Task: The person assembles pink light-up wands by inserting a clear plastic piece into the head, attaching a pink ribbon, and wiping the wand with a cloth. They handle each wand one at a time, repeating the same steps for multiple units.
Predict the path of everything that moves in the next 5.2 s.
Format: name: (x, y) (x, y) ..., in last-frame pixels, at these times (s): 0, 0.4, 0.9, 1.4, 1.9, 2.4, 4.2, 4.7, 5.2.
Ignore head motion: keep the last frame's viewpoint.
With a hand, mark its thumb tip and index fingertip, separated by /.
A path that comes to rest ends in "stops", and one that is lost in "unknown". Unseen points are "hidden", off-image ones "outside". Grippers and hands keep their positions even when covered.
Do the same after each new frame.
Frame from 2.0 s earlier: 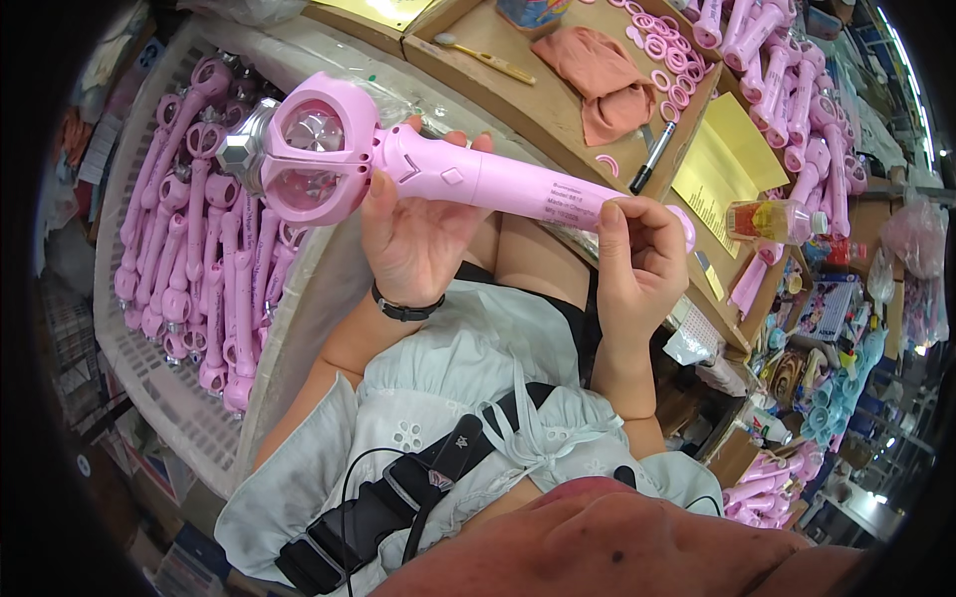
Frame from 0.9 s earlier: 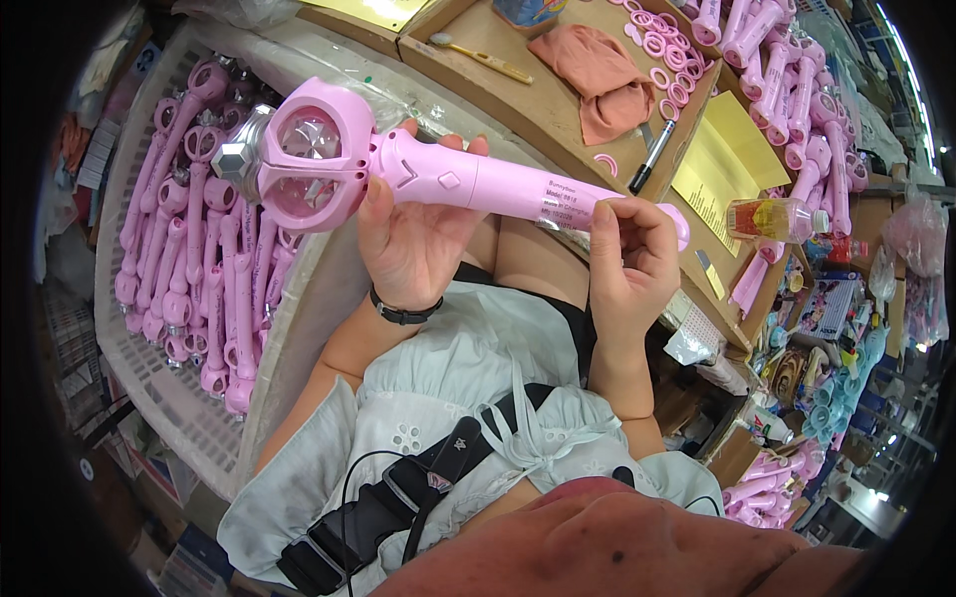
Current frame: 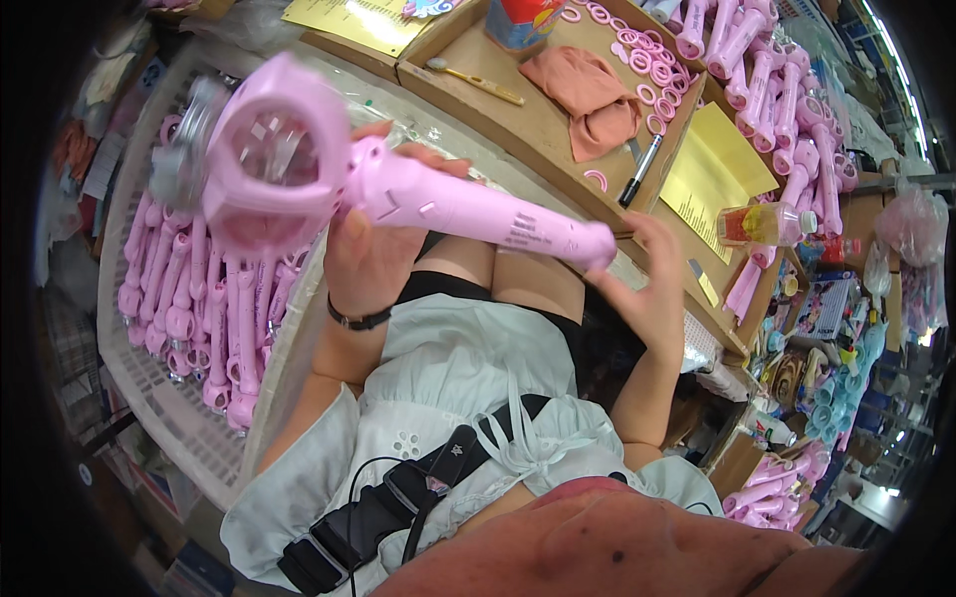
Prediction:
pink light-up wand: (411, 197) (534, 71) (505, 130) (523, 122) (536, 171) (519, 174) (310, 314) hidden hidden
orange cloth: (587, 100) (587, 100) (587, 100) (587, 100) (587, 100) (587, 100) (587, 100) (638, 111) (717, 122)
left hand: (344, 215)/(386, 120) (511, 128)/(489, 75) (540, 147)/(573, 197) (544, 203)/(554, 172) (537, 179)/(547, 158) (440, 119)/(534, 109) (244, 325)/(257, 333) (277, 198)/(264, 199) (385, 201)/(346, 137)
right hand: (595, 258)/(627, 214) (530, 216)/(559, 196) (482, 324)/(479, 289) (497, 291)/(518, 261) (489, 317)/(497, 284) (492, 339)/(495, 304) (751, 83)/(757, 71) (528, 81)/(544, 71) (653, 70)/(645, 65)

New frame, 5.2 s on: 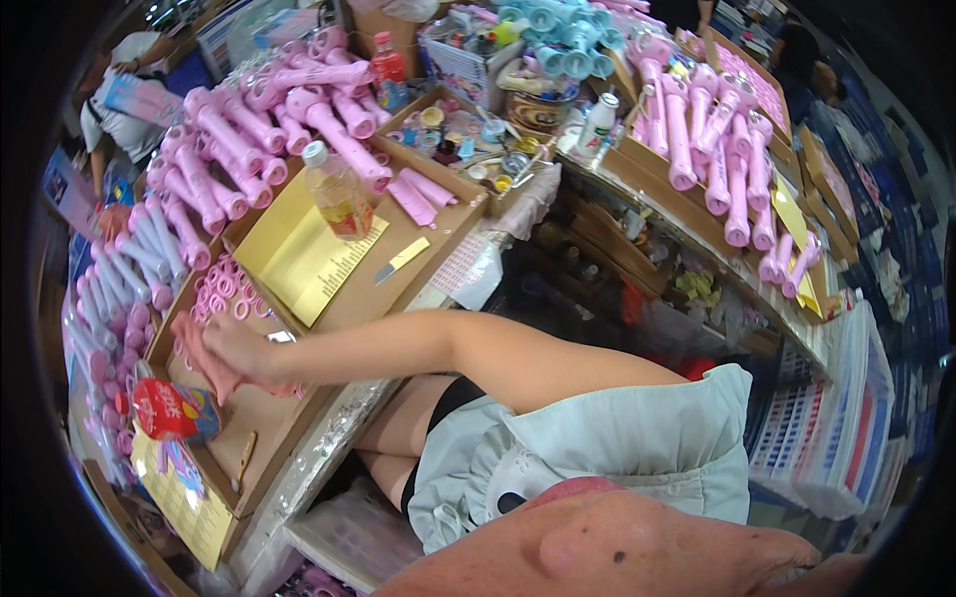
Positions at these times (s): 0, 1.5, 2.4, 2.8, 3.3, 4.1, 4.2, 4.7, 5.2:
pink light-up wand: hidden (306, 420) (295, 408) (294, 409) (253, 410) (315, 496) (297, 519) (282, 499) (281, 495)
orange cloth: (206, 354) (258, 391) (277, 400) (273, 392) (326, 480) (358, 461) (382, 447) (427, 440) (432, 438)
left hand: (327, 550)/(287, 562) (383, 495)/(356, 443) (382, 471)/(325, 457) (313, 525)/(294, 497) (321, 521)/(298, 475) (310, 515)/(290, 471) (275, 553)/(256, 502) (279, 513)/(266, 476) (285, 507)/(270, 475)
right hand: (205, 346)/(205, 348) (254, 356)/(234, 355) (252, 374)/(243, 378) (256, 364)/(247, 373) (305, 499)/(289, 466) (367, 496)/(338, 462) (384, 491)/(360, 467) (428, 483)/(389, 469) (430, 483)/(390, 472)

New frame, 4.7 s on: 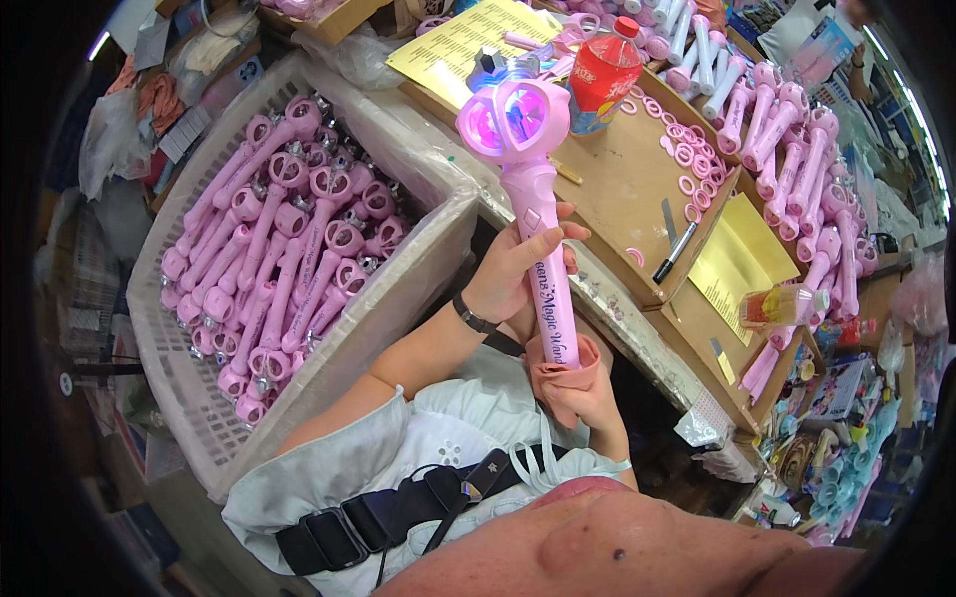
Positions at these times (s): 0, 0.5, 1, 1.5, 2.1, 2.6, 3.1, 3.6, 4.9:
pink light-up wand: (538, 216) (544, 217) (542, 216) (533, 237) (489, 205) (570, 282) (534, 284) (532, 298) (546, 293)
orange cloth: (565, 373) (565, 380) (566, 378) (592, 373) (526, 331) (691, 287) (647, 267) (625, 296) (649, 288)
left hand: (547, 224)/(568, 206) (557, 236)/(572, 212) (546, 225)/(565, 220) (447, 218)/(523, 168) (463, 182)/(484, 147) (580, 303)/(585, 229) (567, 295)/(563, 218) (564, 311)/(559, 222) (559, 312)/(556, 249)
right hand: (545, 387)/(554, 341) (546, 389)/(551, 342) (549, 387)/(557, 343) (571, 376)/(575, 334) (552, 345)/(556, 306) (612, 261)/(618, 239) (613, 232)/(608, 217) (614, 275)/(611, 237) (657, 272)/(640, 237)

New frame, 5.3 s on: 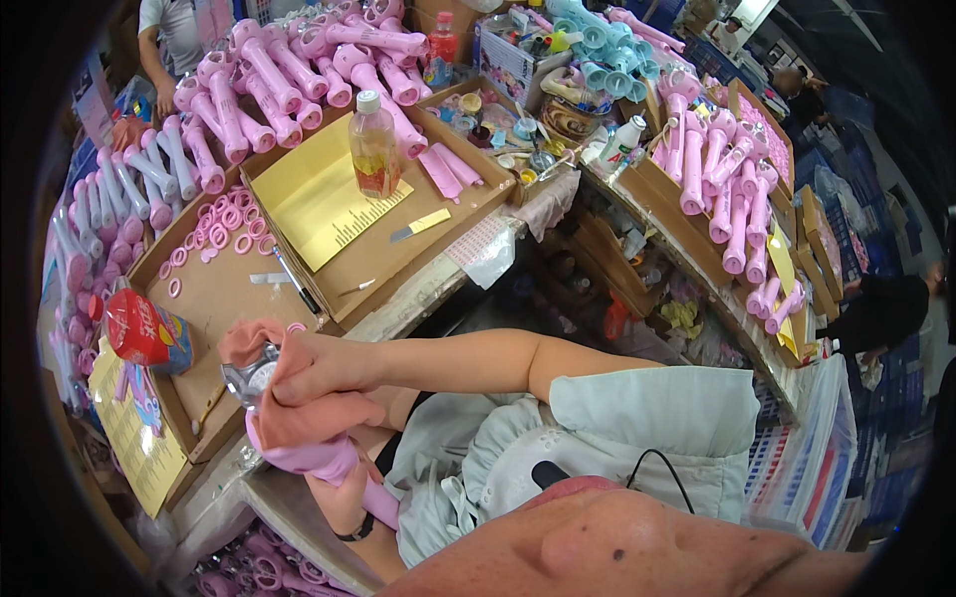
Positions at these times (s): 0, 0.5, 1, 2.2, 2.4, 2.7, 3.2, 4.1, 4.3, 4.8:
pink light-up wand: (329, 460) (329, 435) (321, 405) (290, 444) (288, 447) (256, 440) (257, 460) (276, 453) stops
orange cloth: (306, 406) (293, 379) (337, 358) (263, 331) (259, 341) (256, 357) stops
left hand: (361, 460)/(329, 428) (365, 436)/(316, 421) (351, 413)/(325, 387) (314, 445)/(274, 442) (310, 447)/(271, 444) (256, 449)/(238, 443) (232, 460)/(227, 459) (219, 481)/(206, 466) (224, 475)/(211, 471) (230, 505)/(206, 465)
right hand: (286, 402)/(250, 373) (283, 359)/(247, 335) (301, 308)/(273, 351) (251, 329)/(252, 302) (275, 343)/(265, 304) (390, 483)/(349, 458) (397, 474)/(346, 438) (425, 452)/(390, 445) (429, 451)/(397, 444) (434, 461)/(404, 466)

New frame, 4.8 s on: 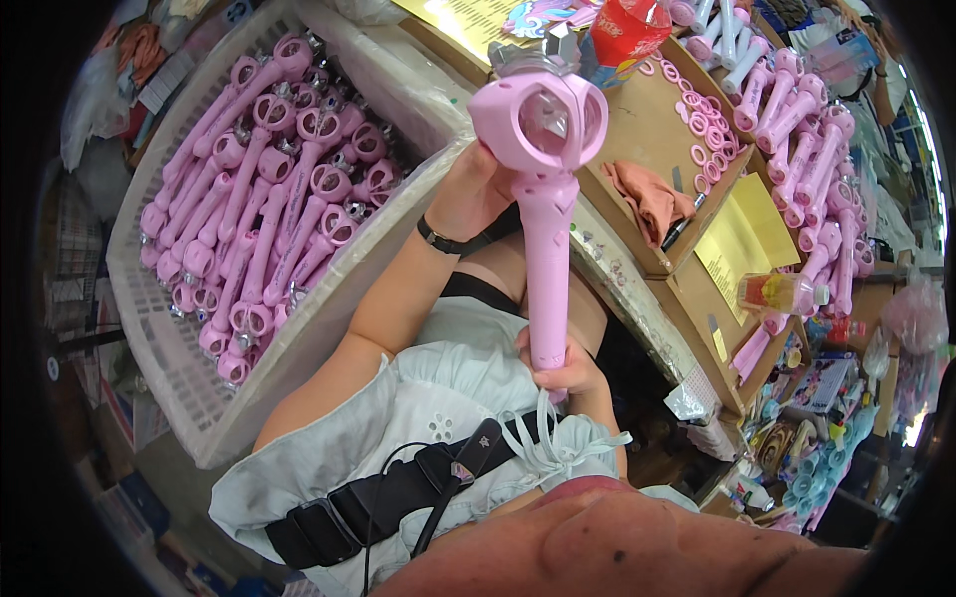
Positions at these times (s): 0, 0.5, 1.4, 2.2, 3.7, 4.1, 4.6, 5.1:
pink light-up wand: (545, 209) (539, 197) (610, 250) (489, 159) (557, 237) stops
small knife with yellow handle: (717, 339) (717, 339) (717, 339) (717, 339) (652, 241) (621, 230) (640, 259) (668, 254)
left hand: (493, 138)/(522, 106) (519, 139)/(482, 106) (578, 181)/(615, 171) (428, 107)/(514, 129) (574, 180)/(595, 234) stops
right hand: (537, 377)/(519, 338) (557, 321)/(578, 291) (615, 395)/(593, 392) (575, 289)/(576, 278) (646, 241)/(661, 229) (649, 236)/(660, 222) (649, 238)/(656, 227) (654, 239)/(665, 227)

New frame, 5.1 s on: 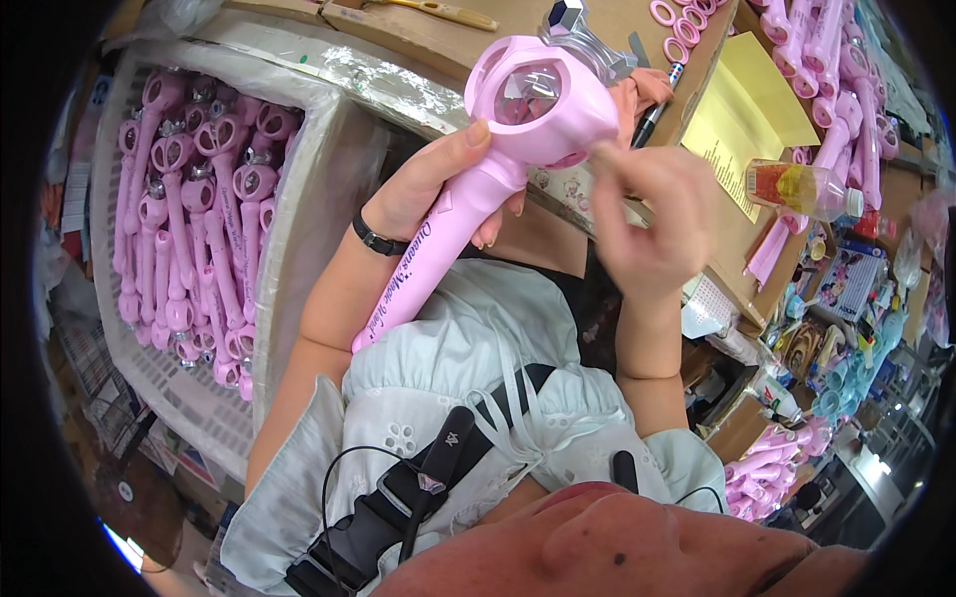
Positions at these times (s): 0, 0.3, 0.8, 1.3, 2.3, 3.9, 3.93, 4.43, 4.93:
pink light-up wand: (471, 199) (468, 199) (461, 197) (469, 194) (466, 191) (394, 115) (392, 114) (407, 108) (424, 137)
small knife with yellow handle: (637, 170) (661, 161) (653, 232) (585, 181) (639, 221) stops
left hand: (470, 114)/(525, 169) (466, 116)/(525, 168) (458, 110)/(526, 157) (464, 105)/(533, 145) (460, 109)/(530, 149) (241, 34)/outside (243, 33)/outside (289, 30)/(407, 3) (389, 52)/(462, 73)
right hand: (605, 166)/(615, 154) (616, 160)/(623, 150) (650, 225)/(661, 223) (595, 199)/(608, 198) (631, 222)/(631, 219) (561, 282)/(476, 268) (557, 279)/(473, 269) (575, 265)/(550, 264) (720, 191)/(732, 183)

